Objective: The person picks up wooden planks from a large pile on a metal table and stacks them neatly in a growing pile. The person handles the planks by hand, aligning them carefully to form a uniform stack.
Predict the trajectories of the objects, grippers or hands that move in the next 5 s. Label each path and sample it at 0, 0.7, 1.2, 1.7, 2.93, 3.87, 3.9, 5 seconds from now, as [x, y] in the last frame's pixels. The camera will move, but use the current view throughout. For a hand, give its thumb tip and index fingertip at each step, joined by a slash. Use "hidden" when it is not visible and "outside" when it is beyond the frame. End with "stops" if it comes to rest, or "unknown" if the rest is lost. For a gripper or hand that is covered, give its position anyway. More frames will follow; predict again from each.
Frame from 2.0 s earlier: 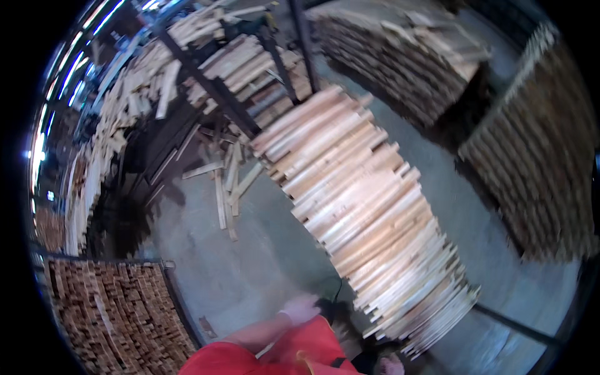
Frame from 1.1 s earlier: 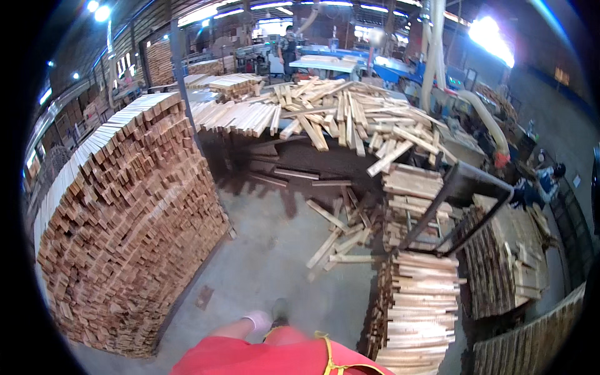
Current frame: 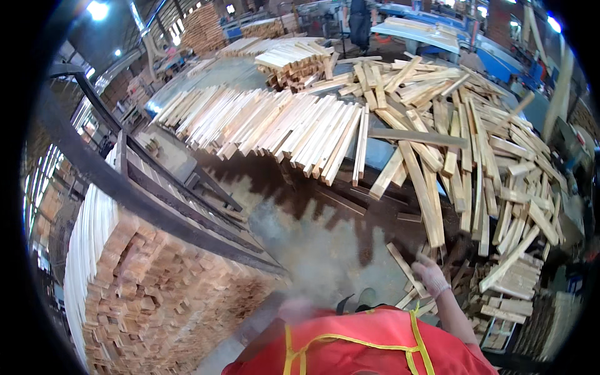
bundle of pale planks: [323, 136] [323, 136] [331, 136] [332, 132] [298, 46] stops
dark brown plank: [417, 138] [417, 138] [417, 138] [417, 138] [417, 138] [417, 135] [408, 129] [404, 105]
tan wooden plank: hidden hidden hidden hidden [365, 74] [407, 163] [406, 159] [378, 138]
left hand: [314, 312]/[309, 307] [266, 159]/[267, 168] [280, 175]/[281, 182] [295, 142]/[291, 138] [266, 47]/[263, 44] [372, 132]/[384, 123] [364, 130]/[374, 121] [315, 147]/[318, 140]
right hand: [414, 267]/[417, 256] [355, 147]/[362, 148] [371, 145]/[379, 151] [371, 148]/[378, 157] [306, 64]/[311, 64] [399, 181]/[411, 172] [398, 176]/[410, 167] [398, 137]/[407, 136]

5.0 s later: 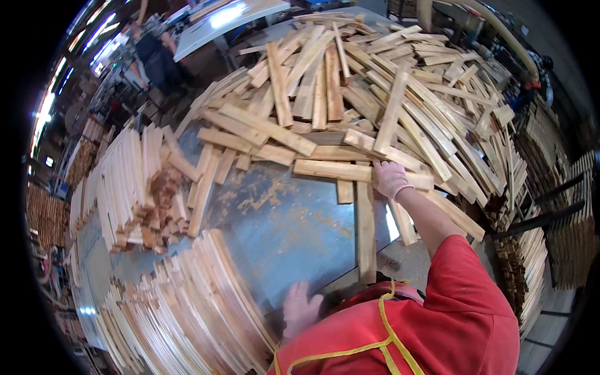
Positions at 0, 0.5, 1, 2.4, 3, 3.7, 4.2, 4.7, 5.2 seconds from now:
yellowish wooden plank: [361, 173] [318, 232] [285, 264] [246, 292] [246, 292] hidden hidden hidden hidden
pale wooden plank: [392, 108] [389, 105] [291, 265] [252, 290] [252, 290] hidden hidden hidden hidden
pale wooden plank: [345, 187] [345, 187] [345, 187] [350, 215] [278, 269] [244, 272] hidden hidden hidden
long pale planks: hidden hidden [415, 109] [417, 108] [372, 195] [255, 265] [250, 251] stops
yellowish wooden plank: [234, 127] [234, 127] [234, 127] [234, 127] [234, 127] [234, 127] [238, 135] [271, 282] [269, 282]
wide yellowish plank: [267, 129] [267, 129] [267, 129] [267, 129] [267, 129] [267, 129] [267, 129] [267, 129] [231, 150]
orange-tan plank: [246, 146] [246, 146] [246, 146] [246, 146] [246, 146] [246, 146] [246, 146] [246, 146] [226, 154]
left hand: [319, 297]/[303, 281] [333, 241]/[338, 242] [294, 267]/[293, 266] [340, 279]/[317, 252] [308, 324]/[287, 308] [289, 293]/[263, 282] [289, 301]/[266, 287] stops
right hand: [366, 186]/[371, 175] [372, 127]/[387, 115] [327, 274]/[320, 249] [430, 135]/[432, 113] [397, 220]/[386, 187] [262, 202]/[260, 191] [261, 158]/[262, 160] [273, 109]/[277, 99] [251, 180]/[245, 161]

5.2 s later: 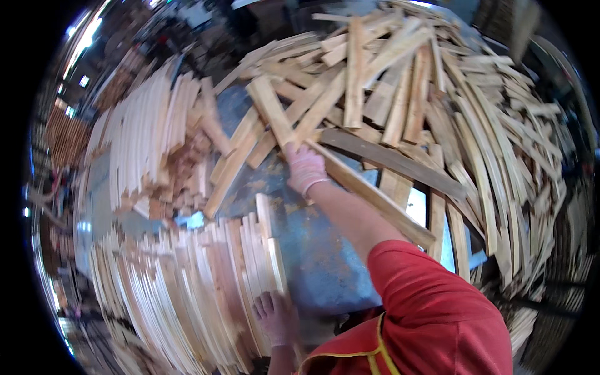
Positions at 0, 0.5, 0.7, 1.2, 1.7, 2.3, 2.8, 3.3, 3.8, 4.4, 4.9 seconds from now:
dark brown plank: [394, 162] [394, 162] [394, 162] [394, 162] [394, 162] [394, 162] [351, 181] [300, 267] hidden hidden hidden
wide yellowish plank: [281, 127] [288, 265] [285, 267] hidden hidden hidden hidden hidden hidden hidden hidden
orange-tan plank: [274, 129] [276, 259] [273, 262] hidden hidden hidden hidden hidden hidden hidden hidden
long yellowish plank: [472, 169] [472, 169] [472, 169] [456, 182] [509, 227] [296, 262] [298, 253] hidden hidden hidden hidden
golden wooden plank: [375, 197] [375, 197] [375, 197] [375, 197] [375, 197] [375, 197] [353, 192] [297, 269] hidden hidden hidden
tan wooden plank: hidden [433, 238] [433, 238] [433, 238] [433, 238] [433, 238] [433, 238] [433, 238] [435, 229] [401, 275] [321, 287]
mottled brown plank: hidden hidden hidden [468, 218] [468, 218] [468, 218] [468, 218] [468, 218] [458, 244] [409, 263] [334, 279]
left hand: [293, 309]/[274, 291] [298, 294]/[275, 275] [295, 293]/[276, 271] [286, 296]/[268, 277] [292, 292]/[274, 273] [309, 287]/[289, 267] [305, 290]/[290, 270] [315, 283]/[295, 263] [421, 277]/[407, 249] [400, 318]/[391, 291] [351, 309]/[330, 295]
right hand: [295, 171]/[295, 146] [306, 323]/[304, 300] [359, 273]/[359, 266] [478, 242]/[490, 214] [499, 273]/[517, 243] [339, 286]/[333, 271] [392, 225]/[392, 198] [346, 327]/[338, 306] [457, 275]/[470, 249] [404, 285]/[404, 267] [391, 267]/[385, 249]

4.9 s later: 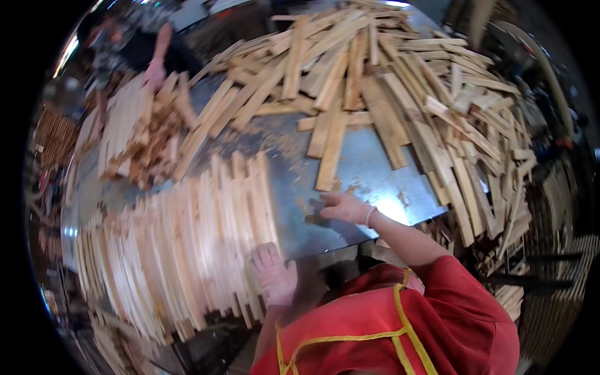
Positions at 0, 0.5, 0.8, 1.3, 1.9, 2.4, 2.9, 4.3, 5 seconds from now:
tan wooden plank: [321, 127] [317, 131] [339, 146] [276, 213] hidden hidden hidden hidden hidden
yellowish wooden plank: [332, 145] [331, 145] [364, 171] [285, 214] hidden hidden hidden hidden hidden
reddish tan plank: [330, 80] [330, 80] [330, 80] [330, 80] [350, 172] [338, 188] [262, 189] hidden hidden
wide pale plank: hidden hidden hidden hidden hidden [428, 133] [281, 214] hidden hidden
pale wooden plank: hidden hidden hidden hidden hidden hidden hidden [458, 140] [334, 200]
pair of pale planks: hidden hidden hidden hidden hidden hidden hidden [499, 220] [473, 211]
left hand: [293, 262]/[270, 243] [315, 156]/[299, 151] [331, 205]/[328, 211] [307, 273]/[280, 259] [351, 240]/[330, 216] [334, 255]/[328, 239] [289, 265]/[269, 247] [449, 142]/[460, 124] [338, 216]/[321, 198]
right hand: [323, 214]/[321, 201] [337, 150]/[338, 148] [355, 189]/[353, 183] [303, 233]/[300, 218] [400, 197]/[400, 194] [419, 178]/[414, 163] [299, 269]/[296, 250] [511, 222]/[505, 223] [471, 227]/[461, 218]

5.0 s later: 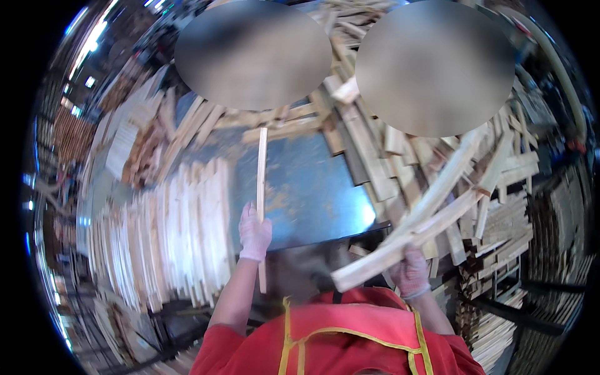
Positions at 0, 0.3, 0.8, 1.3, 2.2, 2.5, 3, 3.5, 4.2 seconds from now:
pale wooden plank: [262, 206] [231, 224] hidden hidden hidden hidden hidden hidden hidden
pair of pale planks: [422, 225] [304, 208] [236, 212] [236, 212] hidden hidden hidden hidden hidden
long pale plank: hidden hidden [376, 77] [356, 112] [241, 206] [241, 206] hidden hidden hidden
orange-brown plank: hidden hidden [291, 80] [291, 80] [291, 80] [303, 75] [264, 173] [279, 38] hidden
narrow tan plank: hidden hidden hidden hidden [284, 92] [294, 95] [258, 190] [237, 212] hidden
left hand: [265, 221]/[250, 204] [237, 237]/[218, 222] [250, 255]/[233, 237] [249, 258]/[235, 239] [246, 253]/[229, 238] [251, 255]/[238, 236] [258, 217]/[270, 213] [255, 261]/[237, 242] [299, 177]/[273, 154]
right hand: [408, 246]/[402, 234] [297, 251]/[305, 236] [298, 178]/[299, 160] [368, 151]/[381, 128] [294, 121]/[302, 119] [302, 93]/[308, 94] [275, 212]/[274, 210] [293, 44]/[299, 45] [334, 152]/[350, 124]

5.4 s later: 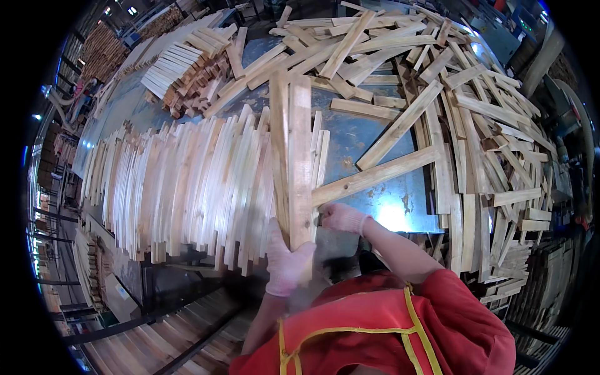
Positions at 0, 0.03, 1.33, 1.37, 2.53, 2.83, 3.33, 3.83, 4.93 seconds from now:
reddish tan plank: [300, 173] [309, 172] [271, 134] [271, 134] [268, 129] [312, 131] hidden hidden hidden
yellowish wooden plank: [375, 175] [375, 174] [327, 163] [309, 170] [326, 197] hidden hidden hidden hidden
knotty pale plank: [400, 125] [400, 125] [400, 125] [400, 125] [374, 175] [353, 164] hidden hidden hidden
long tan plank: hidden hidden [373, 88] [373, 88] [373, 88] [373, 88] [368, 95] [407, 118] [395, 56]
small bundle of pale planks: hidden hidden hidden hidden hidden hidden [321, 180] [323, 204] [340, 191]
left hand: [313, 246]/[276, 221] [316, 248]/[278, 222] [311, 210]/[299, 197] [304, 211]/[292, 202] [261, 183]/[241, 172] [318, 193]/[303, 187] [336, 216]/[318, 198] [322, 227]/[301, 214] [325, 185]/[296, 186]
right hand: [320, 227]/[315, 216] [323, 227]/[314, 215] [403, 180]/[398, 167] [398, 188]/[394, 174] [366, 212]/[370, 201] [345, 191]/[342, 172] [387, 75]/[384, 81] [403, 104]/[400, 101] [357, 175]/[364, 167]

